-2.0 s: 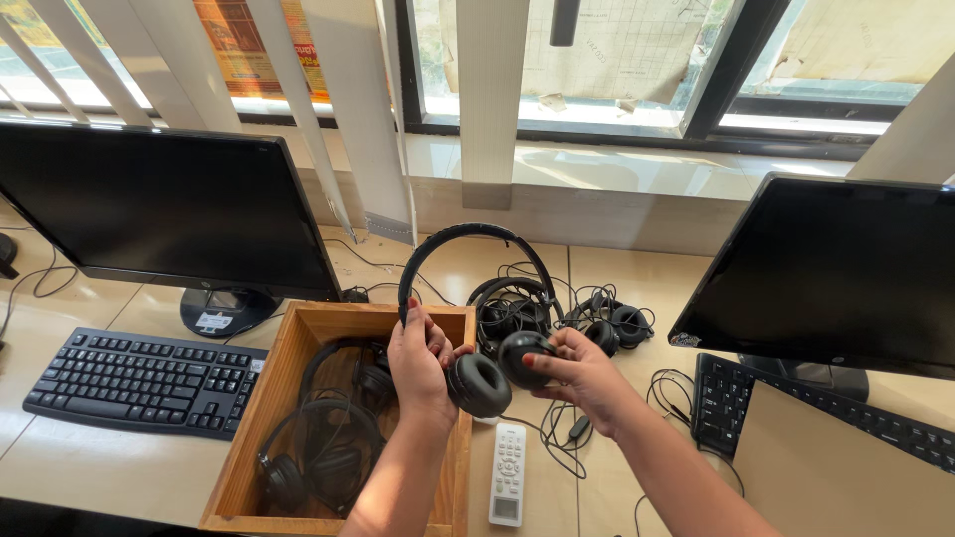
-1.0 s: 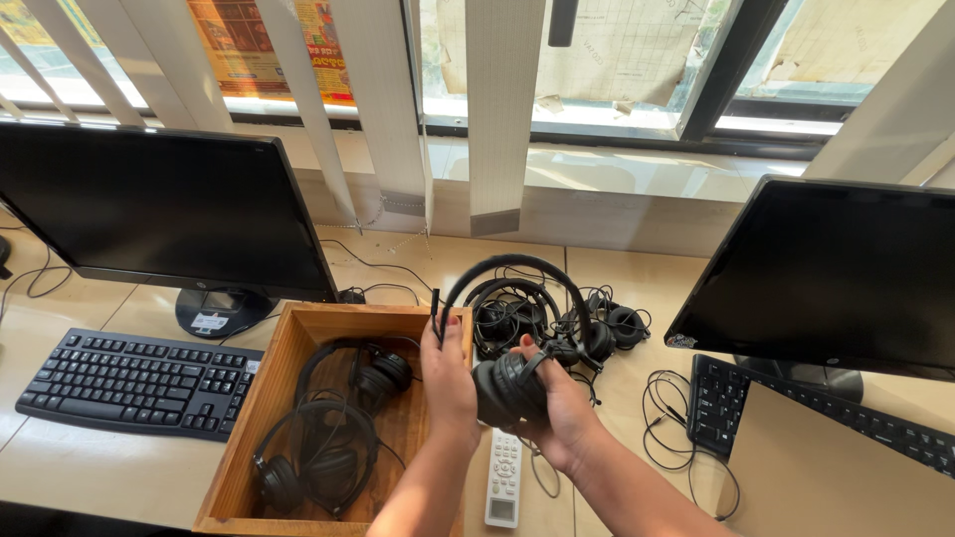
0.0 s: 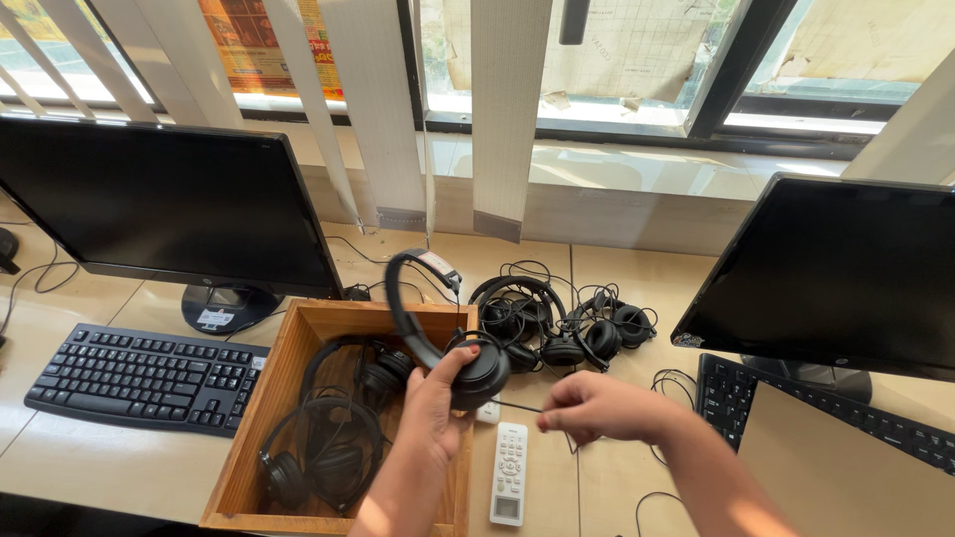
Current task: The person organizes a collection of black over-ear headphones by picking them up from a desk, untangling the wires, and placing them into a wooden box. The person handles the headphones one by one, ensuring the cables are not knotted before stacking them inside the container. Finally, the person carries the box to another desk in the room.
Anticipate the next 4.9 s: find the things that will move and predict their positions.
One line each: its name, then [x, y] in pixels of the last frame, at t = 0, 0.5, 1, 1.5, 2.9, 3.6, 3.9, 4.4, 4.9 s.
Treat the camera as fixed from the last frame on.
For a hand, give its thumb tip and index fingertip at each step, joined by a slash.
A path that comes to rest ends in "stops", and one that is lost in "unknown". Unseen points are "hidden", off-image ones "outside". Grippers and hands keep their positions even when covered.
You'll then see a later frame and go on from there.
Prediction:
black over-ear headset: [455, 343] [463, 352] [513, 392] [437, 325] [353, 316] [452, 354] [398, 363] [430, 373] [546, 439]
left hand: [468, 350]/[450, 354] [474, 373]/[408, 328] [502, 417]/[474, 339] [437, 336]/[431, 318] [354, 334]/[353, 323] [438, 365]/[455, 343] [398, 376]/[364, 345] [422, 413]/[385, 326] [517, 472]/[529, 356]
right hand: [539, 424]/[546, 431] [600, 365]/[576, 355] [594, 292]/[582, 280] [521, 427]/[528, 427] [555, 369]/[551, 331] [446, 387]/[438, 383] [511, 398]/[519, 402] [528, 357]/[517, 354] [485, 320]/[505, 336]

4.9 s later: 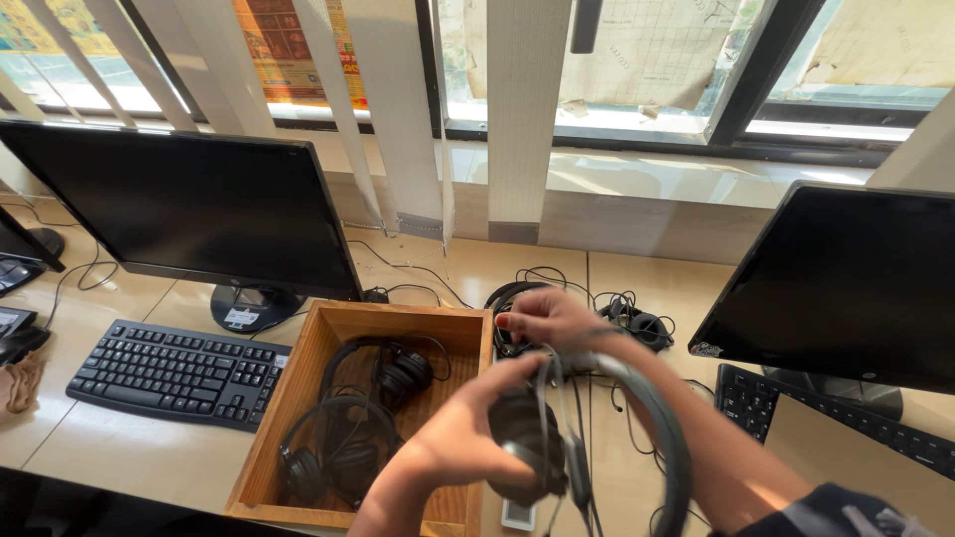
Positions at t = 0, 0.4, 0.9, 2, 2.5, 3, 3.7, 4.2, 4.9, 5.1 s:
black over-ear headset: [560, 440] [404, 335] [541, 425] [431, 357] [516, 394] [407, 369] [411, 401] [424, 414] [419, 408] [400, 407]
left hand: [529, 471]/[543, 358] [406, 363]/[341, 309] [513, 453]/[508, 349] [420, 382]/[387, 308] [502, 431]/[490, 328] [413, 389]/[356, 333] [420, 430]/[354, 389] [429, 446]/[377, 387] [421, 412]/[381, 372] [472, 390]/[442, 352]
right hand: [500, 322]/[520, 338] [532, 378]/[562, 427] [533, 348]/[578, 338] [545, 340]/[528, 343] [507, 333]/[491, 324] [483, 347]/[444, 364] [460, 409]/[458, 405] [479, 424]/[470, 414] [635, 342]/[621, 342] [622, 352]/[616, 348]

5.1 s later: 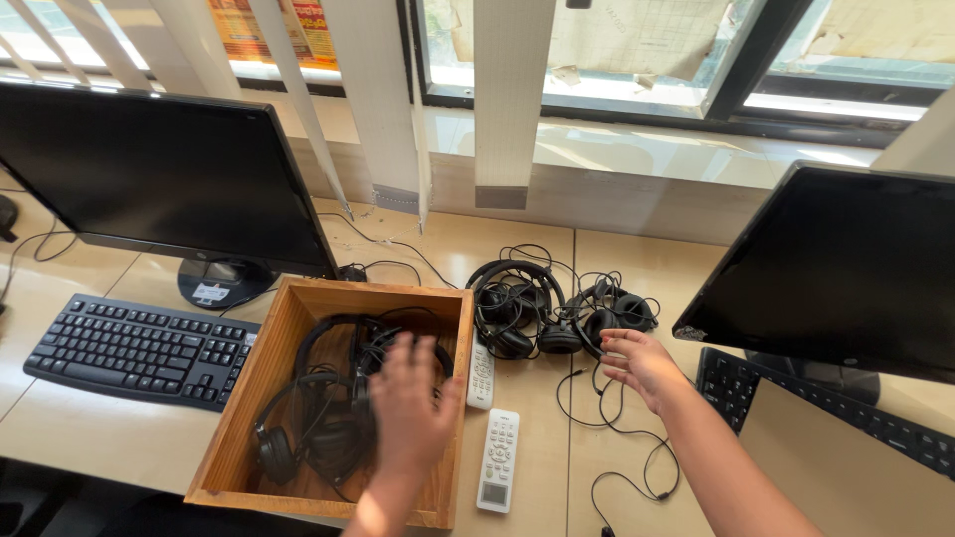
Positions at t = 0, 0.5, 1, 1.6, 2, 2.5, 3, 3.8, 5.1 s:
black over-ear headset: [613, 318] [626, 311] [640, 283] [690, 287] [692, 305] [738, 305] [772, 313] [663, 313] [729, 362]
left hand: [455, 381]/[423, 341] [487, 406]/[465, 364] [483, 401]/[462, 363] [556, 325]/[551, 317] [571, 318]/[571, 312] [596, 310]/[585, 314] [623, 315]/[613, 313] [589, 367]/[556, 320] [548, 427]/[579, 395]
right hand: [610, 341]/[604, 335] [594, 334]/[619, 329] [646, 291]/[631, 296] [623, 328]/[601, 302] [593, 364]/[587, 376] [592, 362]/[592, 302] [599, 399]/[588, 335] [584, 326]/[553, 351] [613, 375]/[615, 377]

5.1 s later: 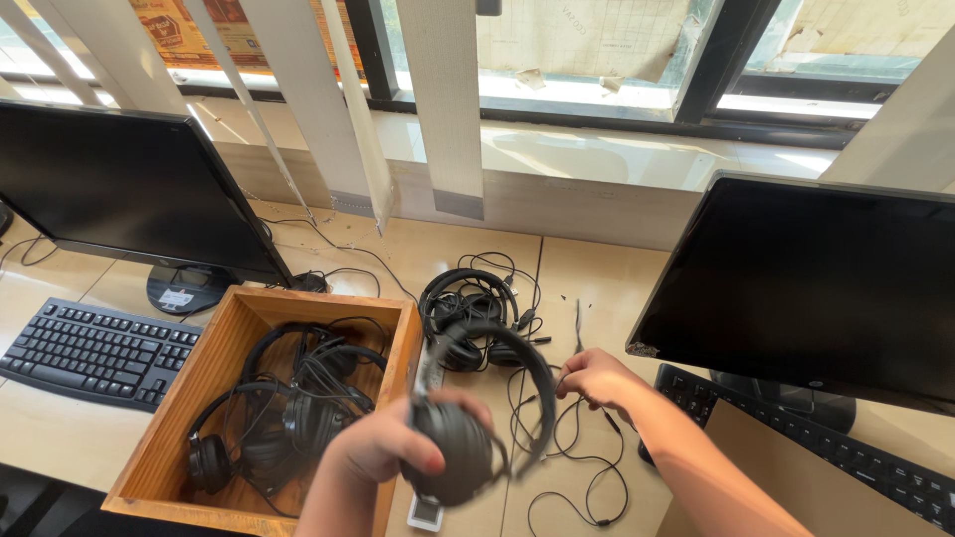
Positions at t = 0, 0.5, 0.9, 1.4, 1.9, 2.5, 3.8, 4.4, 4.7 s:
black over-ear headset: [475, 418] [494, 421] [467, 378] [426, 340] [246, 344] [41, 386] [243, 350] [298, 339] [349, 398]
left hand: [432, 456]/[483, 420] [490, 462]/[501, 429] [486, 383]/[484, 379] [417, 350]/[427, 341] [213, 352]/[229, 332] outside/[6, 390] [250, 353]/[256, 334] [247, 353]/[310, 328] [330, 412]/[363, 383]
right hand: [559, 393]/[561, 396] [550, 348]/[561, 358] [506, 376]/[493, 373] [481, 419]/[476, 449] [535, 379]/[539, 402] [644, 341]/[653, 360] [319, 396]/[311, 426] [369, 403]/[370, 411] [415, 351]/[416, 348]

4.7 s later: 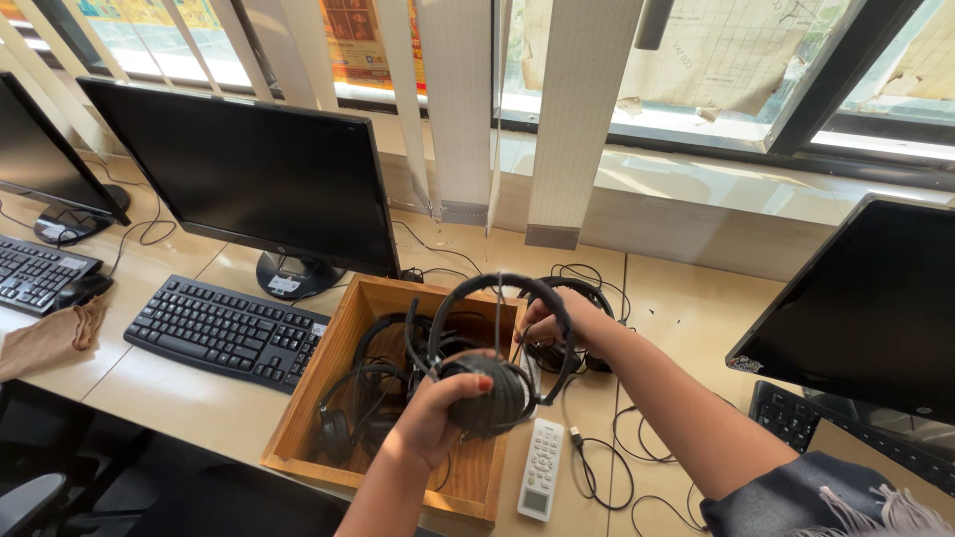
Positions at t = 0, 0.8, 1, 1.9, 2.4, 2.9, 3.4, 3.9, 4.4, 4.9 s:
black over-ear headset: [489, 368] [428, 340] [409, 328] [493, 413] [472, 382] [412, 334] [476, 363] [462, 370] [451, 371] [418, 361]
left hand: [479, 378]/[497, 358] [421, 341]/[428, 337] [388, 326]/[402, 322] [452, 415]/[492, 406] [466, 374]/[480, 375] [386, 320]/[401, 317] [445, 351]/[474, 354] [448, 365]/[461, 368] [451, 371]/[459, 372] [408, 360]/[432, 373]
right hand: [526, 339]/[523, 337] [455, 390]/[447, 405] [465, 418]/[461, 446] [551, 333]/[562, 348] [506, 324]/[501, 324] [468, 407]/[461, 406] [511, 346]/[524, 345] [502, 298]/[509, 312] [489, 302]/[484, 299] [411, 384]/[423, 319]

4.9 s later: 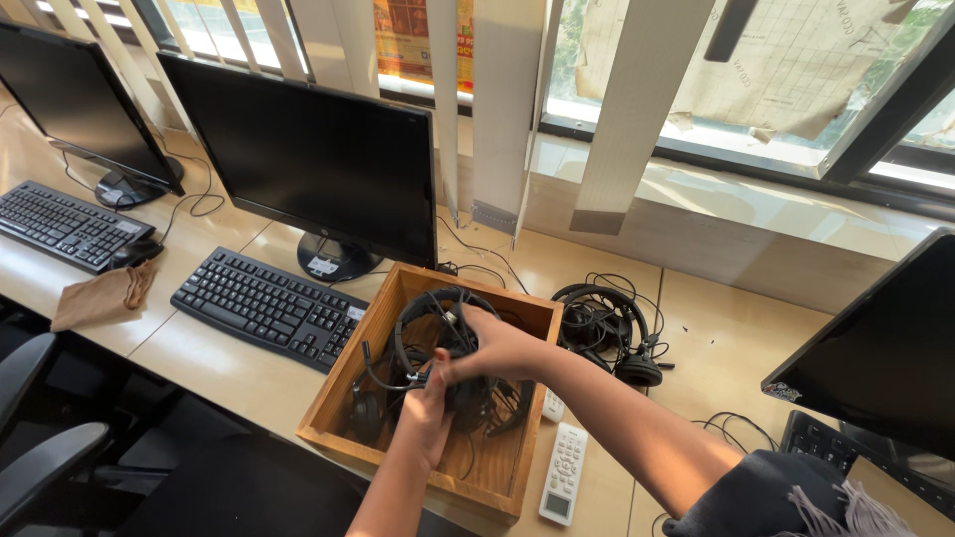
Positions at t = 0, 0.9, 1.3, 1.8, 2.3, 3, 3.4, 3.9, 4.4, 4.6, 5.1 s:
black over-ear headset: [451, 355] [479, 356] [476, 346] [487, 341] [496, 349] [508, 342] stops
thin black wired earphones: [731, 433] [731, 433] [731, 433] [731, 433] [698, 469] [677, 455] [726, 405] [715, 411] [764, 396] [733, 402] [622, 378]
left hand: [438, 353]/[458, 368] [487, 353]/[491, 369] [478, 372]/[470, 376] [464, 369]/[456, 373] [454, 367]/[446, 369] [649, 428]/[657, 385] [606, 355]/[611, 360] [606, 353]/[611, 360] [436, 258]/[439, 258] [386, 234]/[394, 246] [468, 279]/[430, 256]
right hand: [442, 377]/[456, 314] [489, 371]/[506, 320] [492, 382]/[492, 339] [495, 375]/[508, 331] [709, 447]/[708, 446] [654, 441]/[656, 436] [721, 344]/[714, 340] [633, 400]/[633, 387] [742, 437]/[749, 414] [749, 440]/[768, 408] [617, 459]/[628, 428]

